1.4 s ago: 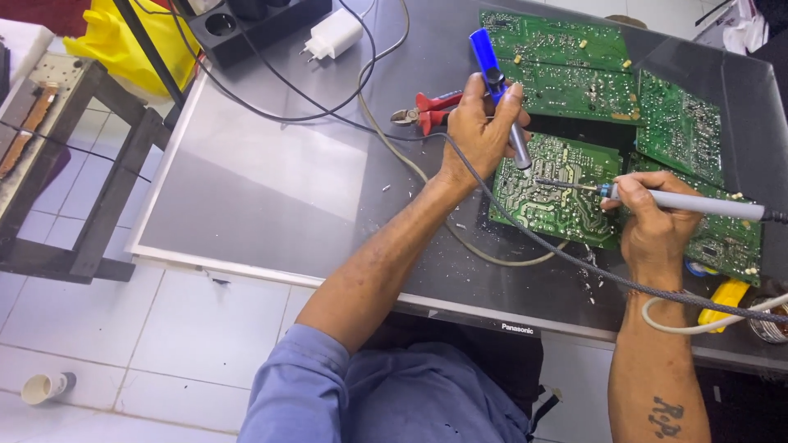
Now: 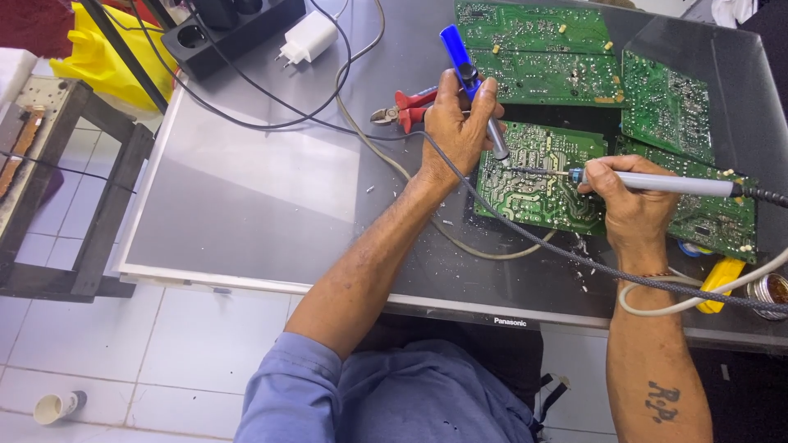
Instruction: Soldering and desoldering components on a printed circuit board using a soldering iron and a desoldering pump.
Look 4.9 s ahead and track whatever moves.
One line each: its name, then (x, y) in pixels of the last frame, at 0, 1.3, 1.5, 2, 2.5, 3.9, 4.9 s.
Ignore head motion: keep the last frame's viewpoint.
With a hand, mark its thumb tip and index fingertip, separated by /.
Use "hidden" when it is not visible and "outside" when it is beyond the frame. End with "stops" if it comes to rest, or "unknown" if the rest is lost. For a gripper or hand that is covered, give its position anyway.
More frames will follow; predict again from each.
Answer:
blue and silver desoldering pump: (475, 94) (479, 95) (478, 95) (477, 95) (478, 95) (480, 97) (447, 77)
left hand: (492, 85)/(480, 91) (495, 86)/(483, 94) (494, 87)/(483, 93) (493, 86)/(483, 93) (495, 88)/(483, 93) (496, 90)/(486, 92) (455, 62)/(454, 64)

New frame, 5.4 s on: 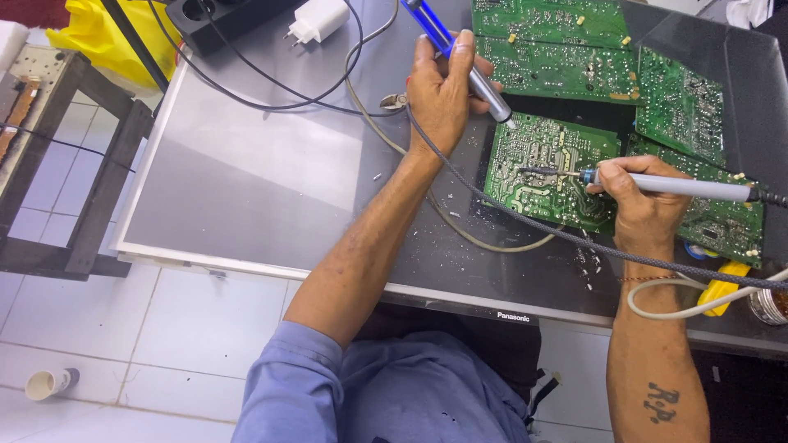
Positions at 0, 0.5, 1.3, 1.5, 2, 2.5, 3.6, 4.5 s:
blue and silver desoldering pump: (458, 59) (482, 75) (486, 81) (486, 80) (476, 73) (485, 80) (474, 69) (484, 80)
left hand: (465, 38)/(463, 47) (492, 55)/(485, 64) (500, 66)/(490, 77) (498, 65)/(492, 74) (485, 54)/(477, 66) (498, 63)/(490, 73) (486, 50)/(477, 64) (498, 63)/(488, 74)

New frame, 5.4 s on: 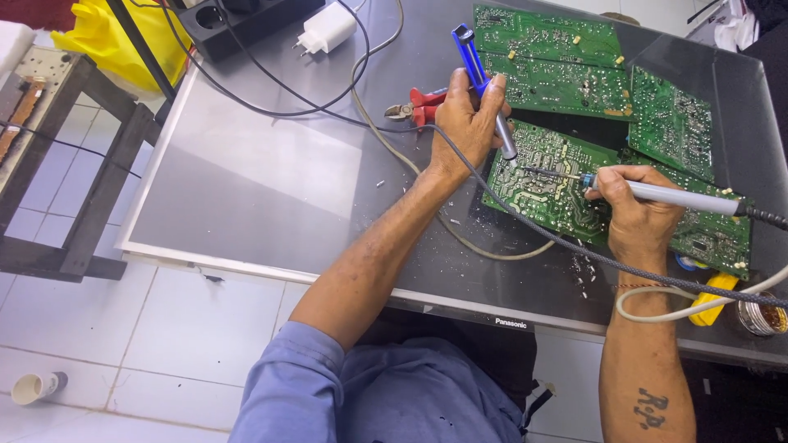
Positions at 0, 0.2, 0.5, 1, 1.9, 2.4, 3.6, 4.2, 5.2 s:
blue and silver desoldering pump: (486, 94) (483, 92) (469, 115) (476, 156) stops
grey soldering iron: (649, 192) (651, 193) (655, 192) (655, 192) (654, 195) (656, 194) (643, 211) stops
left hand: (499, 81)/(490, 92) (496, 79)/(487, 91) (490, 98)/(475, 101) (489, 166)/(484, 147) (488, 171)/(485, 157) (491, 171)/(486, 156) (497, 176)/(489, 161) stops
right hand: (602, 169)/(602, 173) (605, 170)/(604, 174) (612, 170)/(609, 174) (611, 171)/(608, 172) (608, 175)/(606, 177) (613, 176)/(611, 176) (594, 186)/(594, 185) stops

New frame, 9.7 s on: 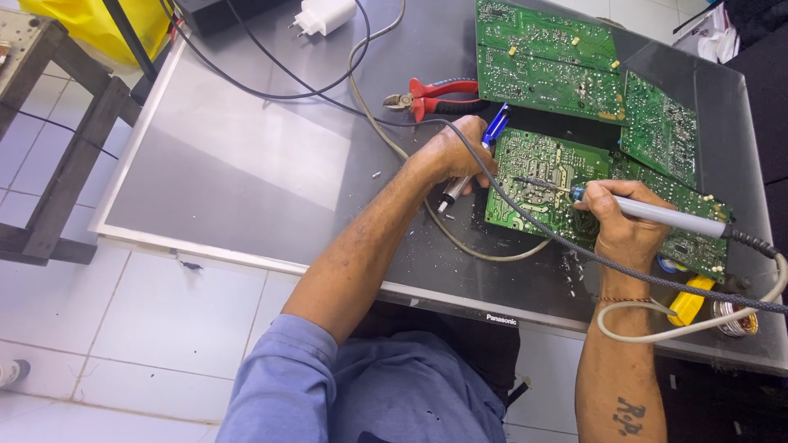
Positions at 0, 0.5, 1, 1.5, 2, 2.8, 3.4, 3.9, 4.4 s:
blue and silver desoldering pump: (473, 158) (473, 157) (510, 115) (529, 64) (523, 77) (499, 84) (505, 90) (504, 90) (501, 83)
left hand: (495, 171)/(488, 157) (496, 172)/(487, 155) (540, 94)/(529, 106) (549, 7)/(524, 87) (541, 10)/(548, 76) (515, 37)/(513, 80) (520, 27)/(537, 76) (511, 28)/(522, 50) (519, 49)/(507, 51)

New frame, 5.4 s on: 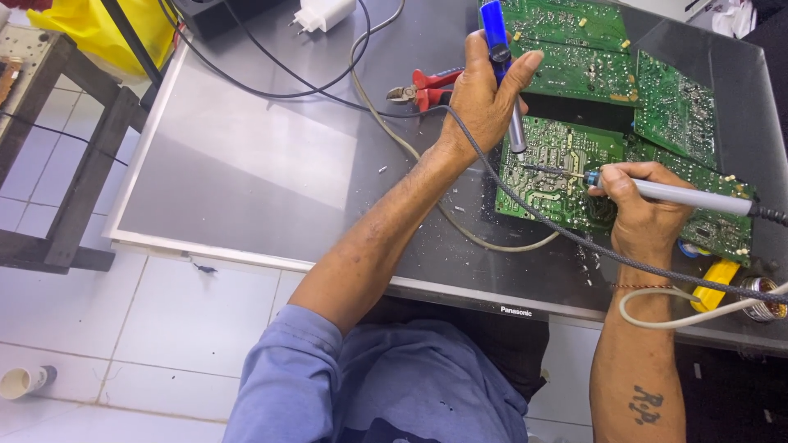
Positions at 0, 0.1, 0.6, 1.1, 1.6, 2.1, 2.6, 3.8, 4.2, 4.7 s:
blue and silver desoldering pump: (505, 78) (504, 78) (508, 82) (511, 84) (512, 86) (469, 52) (488, 66) (500, 79) (504, 78) (504, 71)
left hand: (534, 60)/(505, 56) (532, 61)/(507, 55) (536, 67)/(513, 57) (541, 68)/(515, 62) (544, 72)/(517, 60) (479, 17)/(460, 19) (514, 44)/(487, 38) (530, 64)/(501, 63) (530, 65)/(504, 61) (525, 35)/(504, 28)

